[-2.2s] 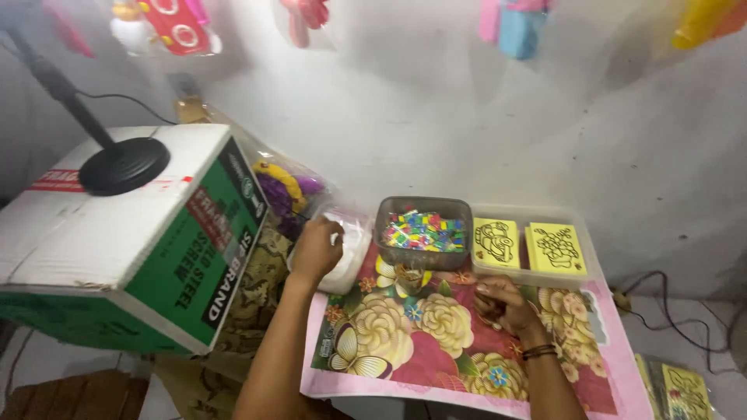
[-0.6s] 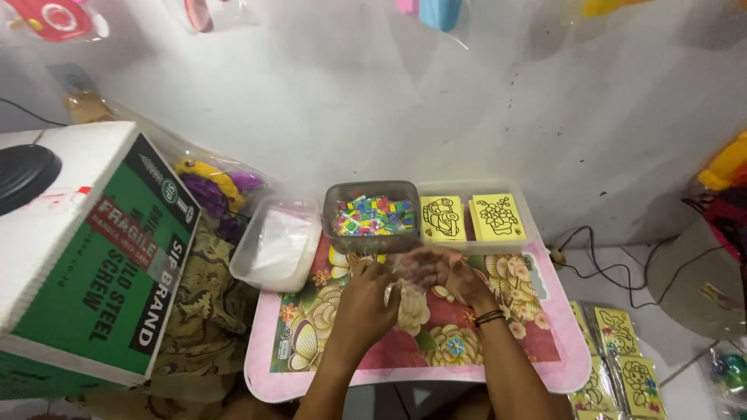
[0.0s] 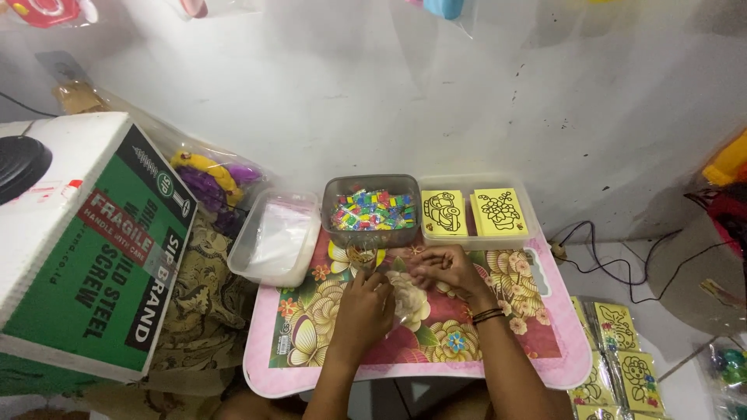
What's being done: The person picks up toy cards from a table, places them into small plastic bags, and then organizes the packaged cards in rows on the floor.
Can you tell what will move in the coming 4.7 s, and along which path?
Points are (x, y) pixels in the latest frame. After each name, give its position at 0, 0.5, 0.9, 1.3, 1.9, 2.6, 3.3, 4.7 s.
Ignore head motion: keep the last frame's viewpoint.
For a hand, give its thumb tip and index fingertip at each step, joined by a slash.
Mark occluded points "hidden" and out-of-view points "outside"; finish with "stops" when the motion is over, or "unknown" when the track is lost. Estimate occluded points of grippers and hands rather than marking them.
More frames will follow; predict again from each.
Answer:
clear plastic bag: (400, 292) (404, 285) (409, 280) (418, 274) (413, 275) (412, 272) (412, 269) (401, 281)
left hand: (393, 296)/(391, 292) (380, 297)/(364, 273) (387, 294)/(370, 266) (395, 275)/(399, 282) (389, 276)/(391, 287) (380, 279)/(392, 284) (395, 289)/(400, 286) (377, 274)/(392, 283)
right hand: (419, 272)/(412, 263) (436, 261)/(431, 260) (438, 260)/(434, 255) (442, 255)/(439, 260) (439, 256)/(436, 266) (447, 265)/(458, 257) (434, 274)/(430, 252) (506, 207)/(506, 213)

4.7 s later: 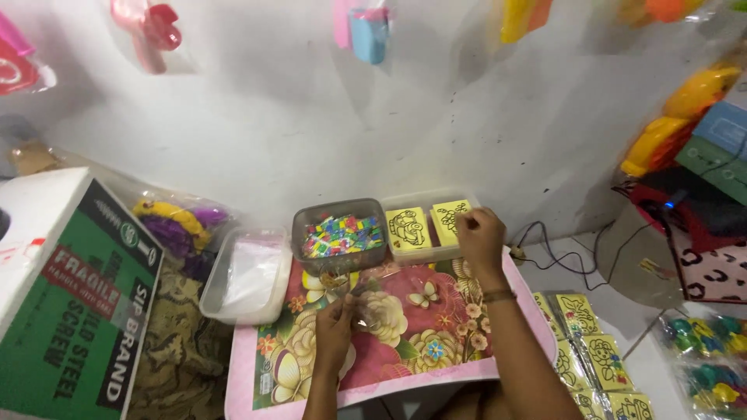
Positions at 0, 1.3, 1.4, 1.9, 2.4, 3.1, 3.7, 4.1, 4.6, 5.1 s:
yellow flower picture card: (453, 220) (450, 230) (455, 249) (441, 262) (435, 268) (433, 271) (429, 282) stops
right hand: (460, 219)/(461, 224) (470, 233)/(469, 221) (475, 249)/(476, 239) (454, 270)/(467, 248) (447, 273)/(456, 251) (444, 276)/(454, 252) (437, 286)/(444, 256) (436, 285)/(446, 253) (437, 286)/(438, 270) (436, 285)/(435, 271)

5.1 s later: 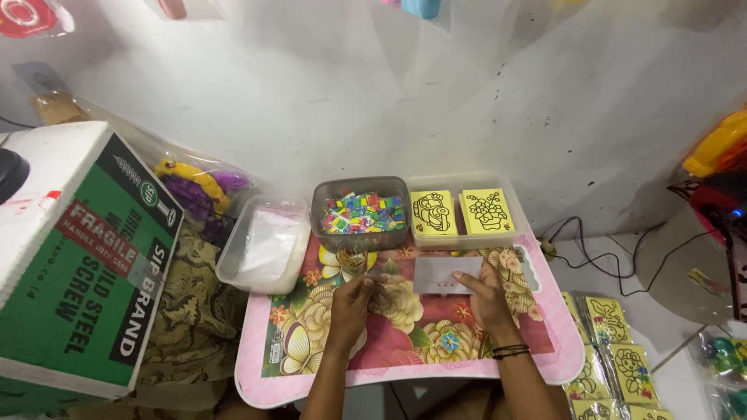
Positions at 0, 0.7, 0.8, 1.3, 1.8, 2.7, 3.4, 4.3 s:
clear plastic bag: (391, 286) (390, 289) (391, 289) (388, 289) (391, 288) (394, 310) (384, 320) (384, 326)
yellow flower picture card: (448, 275) (452, 274) (450, 273) (443, 270) (444, 268) (436, 287) (476, 247) (452, 257)
left hand: (370, 279)/(386, 281) (364, 284)/(374, 282) (346, 283)/(371, 279) (358, 276)/(375, 304) (364, 277)/(367, 303) (398, 300)/(400, 304) stops
right hand: (459, 276)/(460, 261) (466, 275)/(463, 265) (461, 276)/(458, 268) (452, 289)/(447, 278) (483, 287)/(448, 261) (452, 286)/(439, 283) (480, 259)/(489, 248) (459, 264)/(473, 253)

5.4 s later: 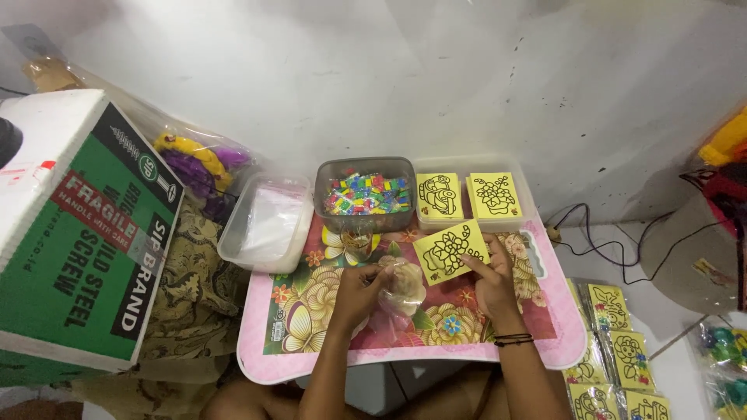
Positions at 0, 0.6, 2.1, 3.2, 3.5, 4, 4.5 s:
clear plastic bag: (399, 296) (396, 302) (392, 311) (420, 259) (416, 269) (415, 269) (410, 272)
yellow flower picture card: (452, 252) (450, 254) (414, 283) (413, 259) (405, 273) (401, 274) (398, 275)
right hand: (465, 253)/(472, 238) (464, 256)/(466, 240) (439, 270)/(432, 254) (444, 261)/(448, 242) (444, 268)/(438, 262) (477, 245)/(469, 251) (403, 181)/(399, 177)

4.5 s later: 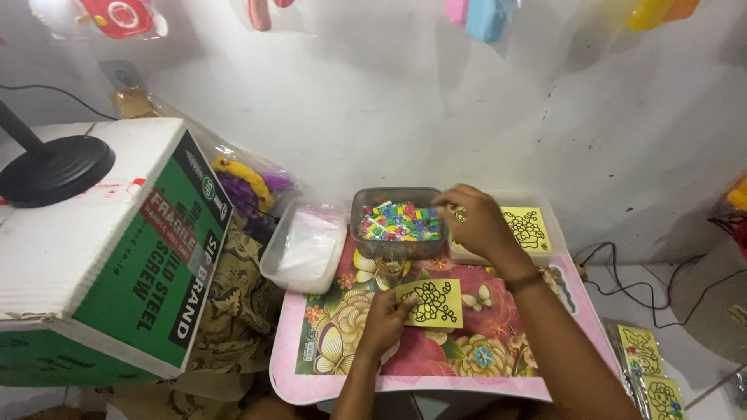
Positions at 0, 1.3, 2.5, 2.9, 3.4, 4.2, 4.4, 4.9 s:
strip of small colorful packets: (433, 213) (501, 287) (452, 280) (444, 284) (435, 299) (428, 297) (427, 297) (429, 289)
right hand: (441, 211)/(436, 207) (516, 295)/(525, 268) (460, 289)/(480, 258) (453, 298)/(454, 277) (444, 313)/(450, 301) (436, 303)/(436, 282) (437, 311)/(438, 284) (447, 289)/(447, 277)

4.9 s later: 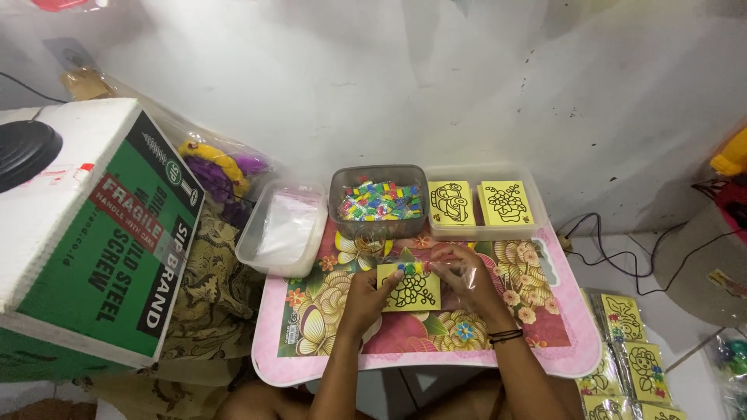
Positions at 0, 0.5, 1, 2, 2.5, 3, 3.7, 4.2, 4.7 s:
strip of small colorful packets: (411, 270) (414, 273) (410, 272) (403, 269) (391, 267) (393, 270) (400, 268) stops
right hand: (429, 270)/(430, 257) (420, 277)/(425, 274) (423, 279)/(429, 276) (463, 261)/(449, 251) (387, 246)/(376, 242) (379, 253)/(374, 253) (381, 244)/(375, 245) (470, 241)/(467, 241) (475, 261)/(479, 261)

